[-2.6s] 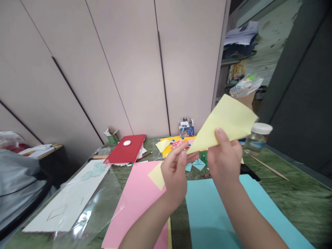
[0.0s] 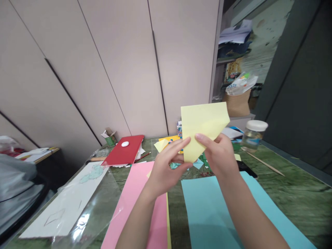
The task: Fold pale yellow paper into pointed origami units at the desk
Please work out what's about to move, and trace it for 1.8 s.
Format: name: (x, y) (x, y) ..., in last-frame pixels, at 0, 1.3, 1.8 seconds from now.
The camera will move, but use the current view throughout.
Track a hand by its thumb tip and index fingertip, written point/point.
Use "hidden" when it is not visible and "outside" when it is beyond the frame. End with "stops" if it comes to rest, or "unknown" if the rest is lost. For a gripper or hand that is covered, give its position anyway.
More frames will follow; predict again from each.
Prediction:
pale yellow folded paper: (202, 127) (186, 124) (184, 125)
left hand: (190, 165)/(190, 139) (184, 159)/(177, 132) (185, 160)/(175, 132)
right hand: (196, 135)/(192, 132) (181, 150)/(180, 150) (181, 149)/(180, 150)

